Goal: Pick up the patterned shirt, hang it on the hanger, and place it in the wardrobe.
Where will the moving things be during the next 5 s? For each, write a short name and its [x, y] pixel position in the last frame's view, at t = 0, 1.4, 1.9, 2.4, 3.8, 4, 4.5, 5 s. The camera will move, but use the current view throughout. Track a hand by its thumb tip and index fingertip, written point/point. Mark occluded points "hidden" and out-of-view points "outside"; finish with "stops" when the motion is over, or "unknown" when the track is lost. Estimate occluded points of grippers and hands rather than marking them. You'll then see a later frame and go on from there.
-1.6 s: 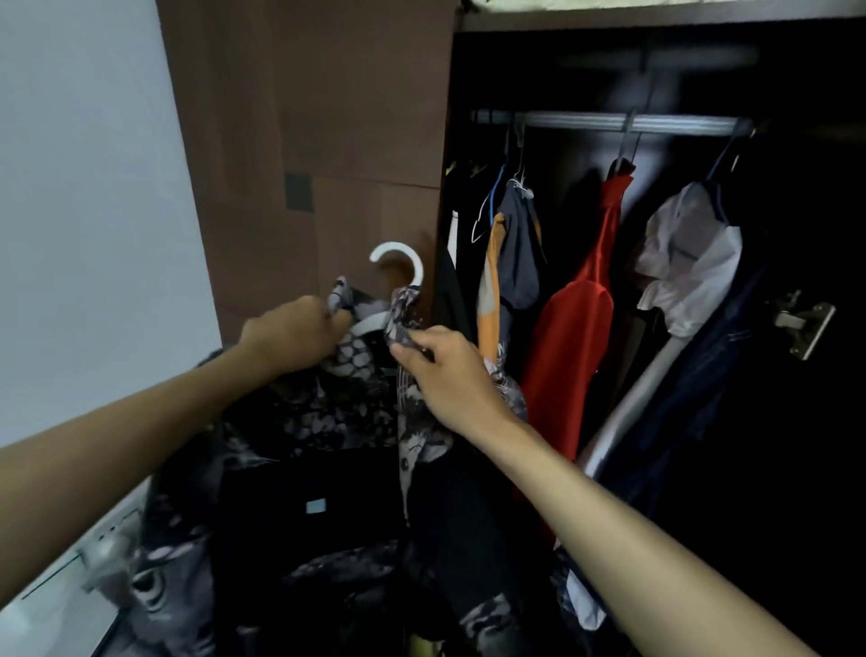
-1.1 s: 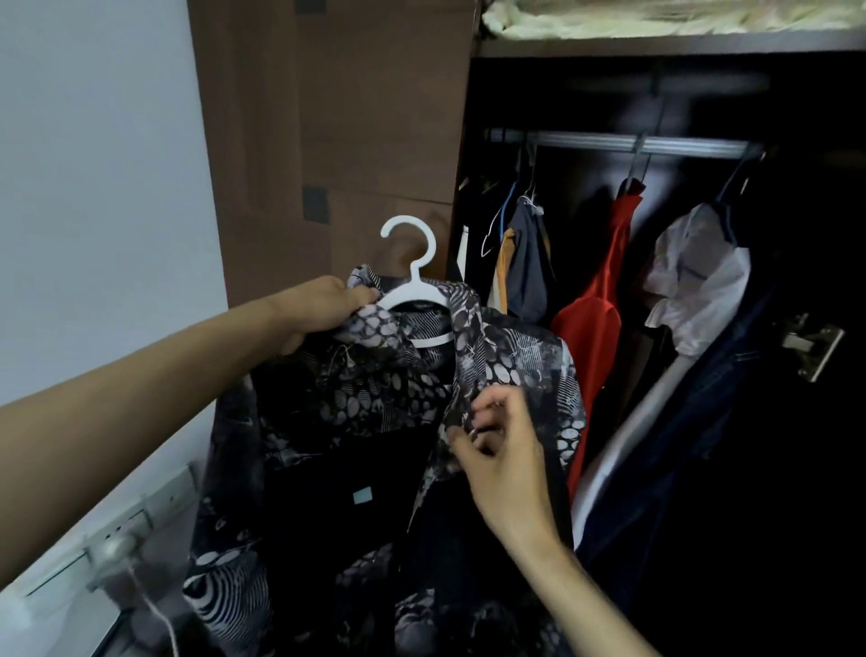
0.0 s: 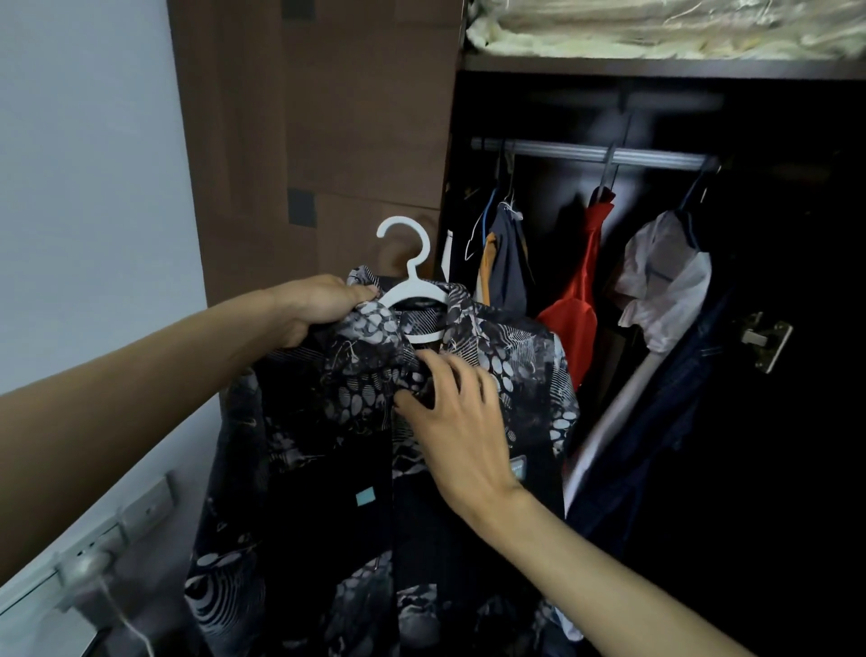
black and grey patterned shirt: [392, 467] [391, 486] [414, 491] [429, 505] [502, 541] [502, 534] [513, 524] [540, 490]
white plastic hanger: [413, 286] [439, 305] [477, 326] [488, 327] [527, 353] [559, 355] [650, 378] [625, 319]
left hand: [381, 288]/[377, 322] [408, 304]/[400, 341] [441, 324]/[423, 359] [456, 323]/[445, 361] [439, 382]/[450, 377] [456, 365]/[474, 359] [505, 325]/[552, 309] [497, 320]/[492, 296]
right hand: [425, 434]/[412, 403] [437, 397]/[438, 390] [454, 407]/[449, 392] [466, 415]/[481, 393] [540, 280]/[538, 322] [568, 337]/[560, 339] [600, 405]/[563, 413] [564, 345]/[537, 348]

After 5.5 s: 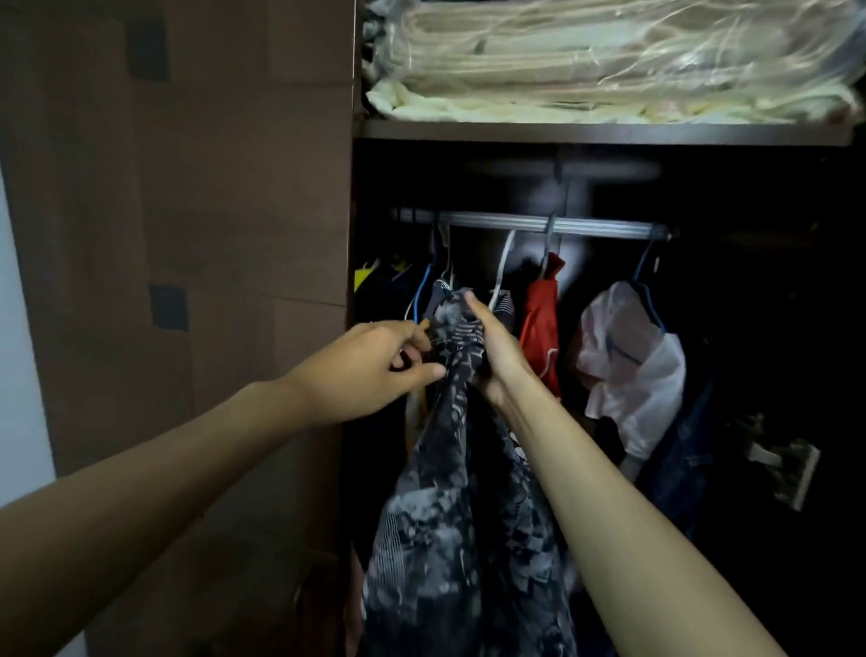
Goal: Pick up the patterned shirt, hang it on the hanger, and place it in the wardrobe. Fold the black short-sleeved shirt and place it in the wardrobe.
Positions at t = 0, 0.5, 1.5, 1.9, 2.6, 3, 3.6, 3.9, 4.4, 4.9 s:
black and grey patterned shirt: [460, 501] [451, 433] [444, 487] hidden hidden hidden hidden hidden hidden hidden
white plastic hanger: [497, 290] [486, 265] [472, 268] hidden hidden hidden hidden hidden hidden hidden
left hand: [444, 368]/[433, 349] [453, 341]/[435, 338] [166, 419]/[145, 405] unknown
right hand: [456, 292]/[445, 319] [454, 264]/[457, 284] [205, 412]/[232, 417] unknown

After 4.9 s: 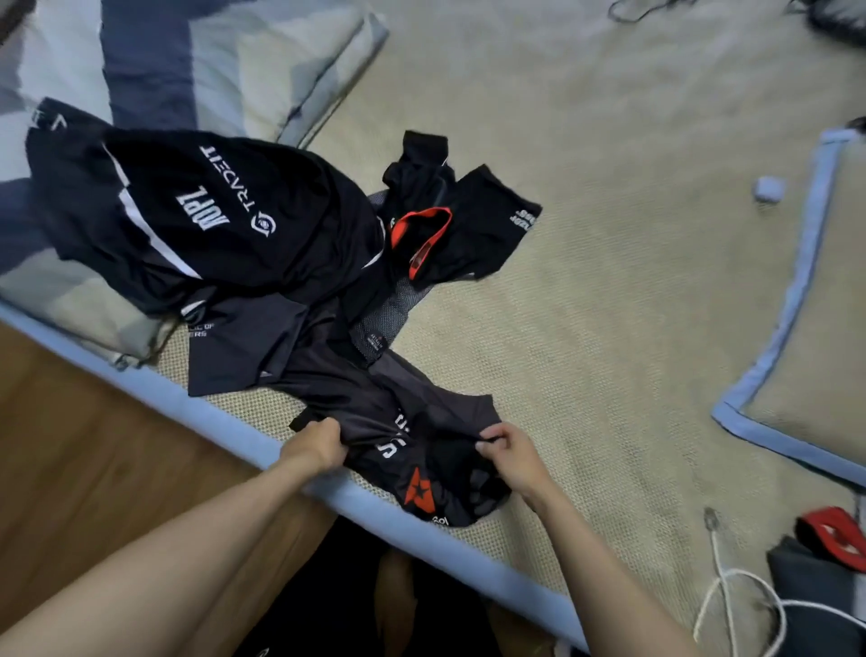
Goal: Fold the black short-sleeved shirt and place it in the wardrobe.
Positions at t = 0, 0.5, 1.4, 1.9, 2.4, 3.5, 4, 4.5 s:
black Astralis short-sleeved shirt: [406, 440] [440, 412] [660, 321] outside [801, 211] outside outside hidden
left hand: [339, 446]/[334, 452] [550, 363]/[564, 244] outside unknown
right hand: [479, 450]/[483, 443] [613, 297]/[608, 283] unknown

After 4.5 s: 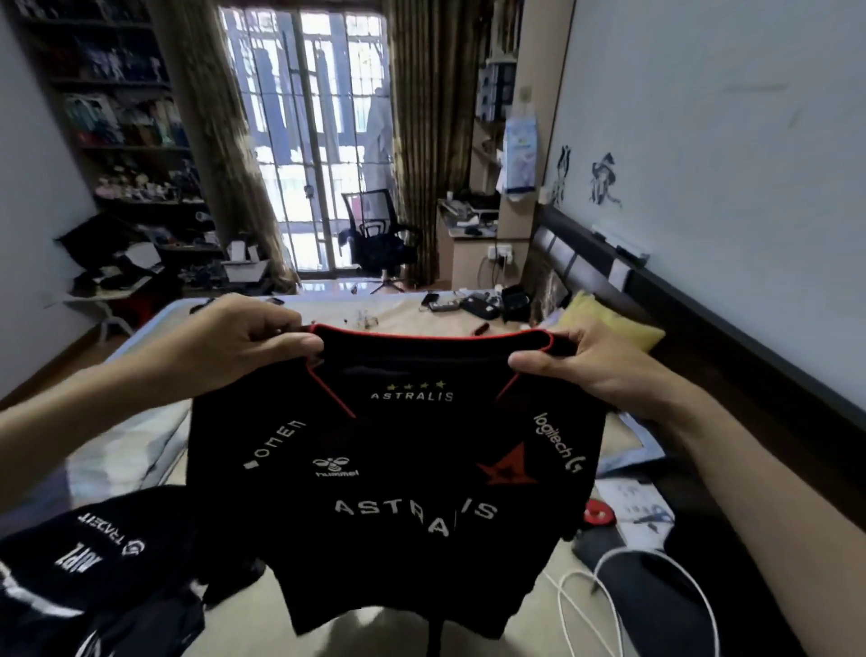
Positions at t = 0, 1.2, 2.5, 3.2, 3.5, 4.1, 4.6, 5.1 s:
black Astralis short-sleeved shirt: [406, 488] [398, 535] [391, 524] [393, 530] [395, 536] [394, 535] [379, 529] [373, 528]
left hand: [322, 337]/[290, 357] [349, 475]/[348, 480] [358, 440]/[348, 440] [456, 479]/[450, 459] [458, 477]/[450, 454] [328, 482]/[320, 460] [288, 472]/[281, 482] [273, 469]/[277, 471]
right hand: [513, 359]/[519, 367] [419, 469]/[428, 473] [459, 461]/[462, 469] [488, 467]/[499, 468] [520, 484]/[527, 476] [390, 478]/[393, 460] [315, 506]/[320, 478] [310, 511]/[310, 481]

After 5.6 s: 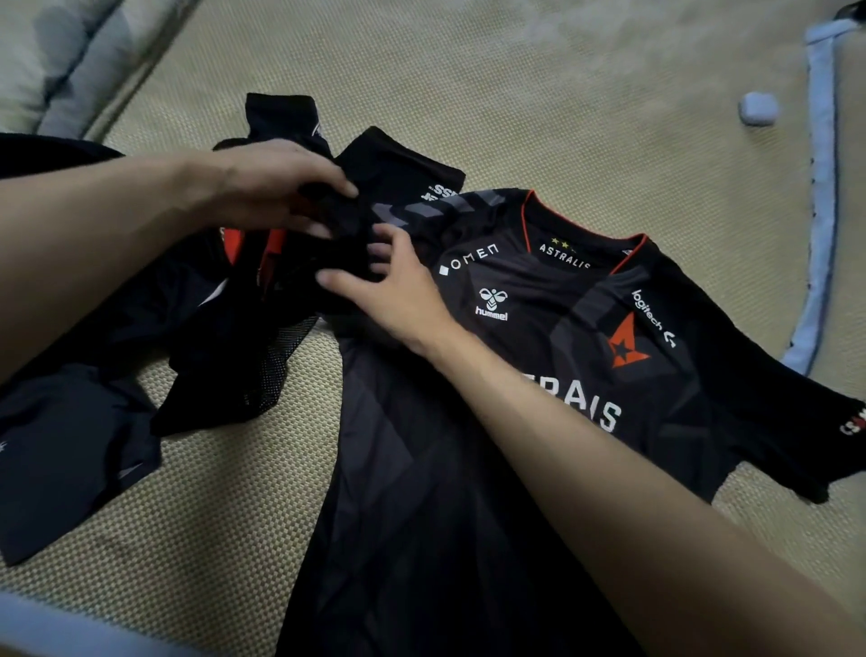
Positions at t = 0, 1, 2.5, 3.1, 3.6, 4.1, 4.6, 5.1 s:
black Astralis short-sleeved shirt: [507, 447] [586, 467] [618, 497] [597, 520] [630, 564] [609, 544] [624, 542] [617, 543]
left hand: [357, 198]/[359, 196] [636, 288]/[633, 263] [622, 388]/[617, 371] [505, 636]/[485, 591] outside outside outside outside
right hand: [317, 278]/[369, 236] [713, 488]/[716, 427] [773, 501]/[768, 523] [629, 615]/[675, 620] outside outside outside outside

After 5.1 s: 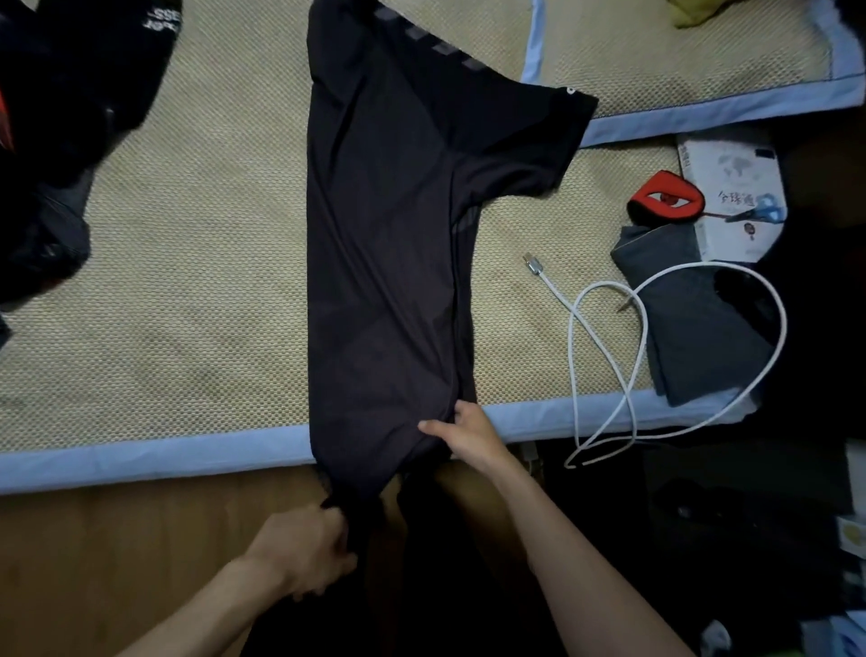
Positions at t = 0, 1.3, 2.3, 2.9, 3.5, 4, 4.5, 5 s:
black Astralis short-sleeved shirt: [392, 251] [403, 244] [408, 250] [397, 226] [390, 213] [390, 203] [374, 168] [395, 267]
left hand: [359, 553]/[331, 559] [445, 290]/[464, 277] [451, 186]/[447, 150] [479, 125]/[475, 84] [324, 23]/[312, 49] outside [329, 144]/[336, 127] [346, 186]/[339, 149]
right hand: [418, 423]/[425, 412] [443, 399]/[458, 411] [489, 251]/[489, 272] [534, 141]/[541, 158] [410, 136]/[420, 132] [436, 75]/[437, 73] [454, 122]/[450, 106] [437, 172]/[449, 131]

